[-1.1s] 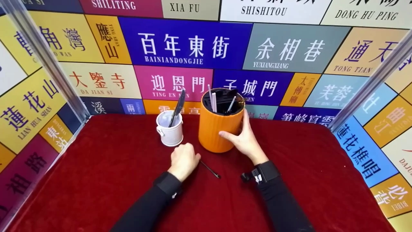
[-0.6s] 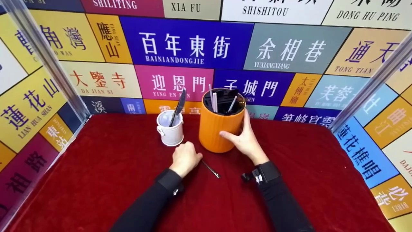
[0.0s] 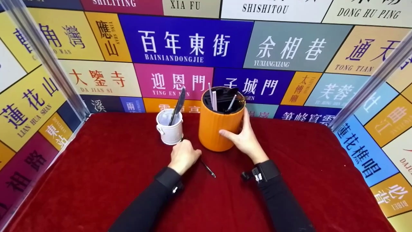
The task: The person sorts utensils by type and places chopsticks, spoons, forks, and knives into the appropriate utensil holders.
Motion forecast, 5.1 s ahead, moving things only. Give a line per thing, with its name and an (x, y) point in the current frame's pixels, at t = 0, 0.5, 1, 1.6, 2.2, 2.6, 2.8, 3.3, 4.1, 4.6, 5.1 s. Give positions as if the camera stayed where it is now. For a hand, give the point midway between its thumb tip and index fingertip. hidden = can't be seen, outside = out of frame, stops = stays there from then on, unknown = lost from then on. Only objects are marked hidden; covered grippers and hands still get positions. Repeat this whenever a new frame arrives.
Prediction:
long-handled black spoon: (200, 159) (199, 152) (189, 116) (188, 80) (200, 74) (203, 82) (204, 85) (209, 97) (210, 102) hidden hidden
left hand: (200, 150) (201, 145) (194, 110) (193, 75) (202, 63) (206, 70) (207, 72) (210, 85) (208, 92) (206, 92) (204, 95)

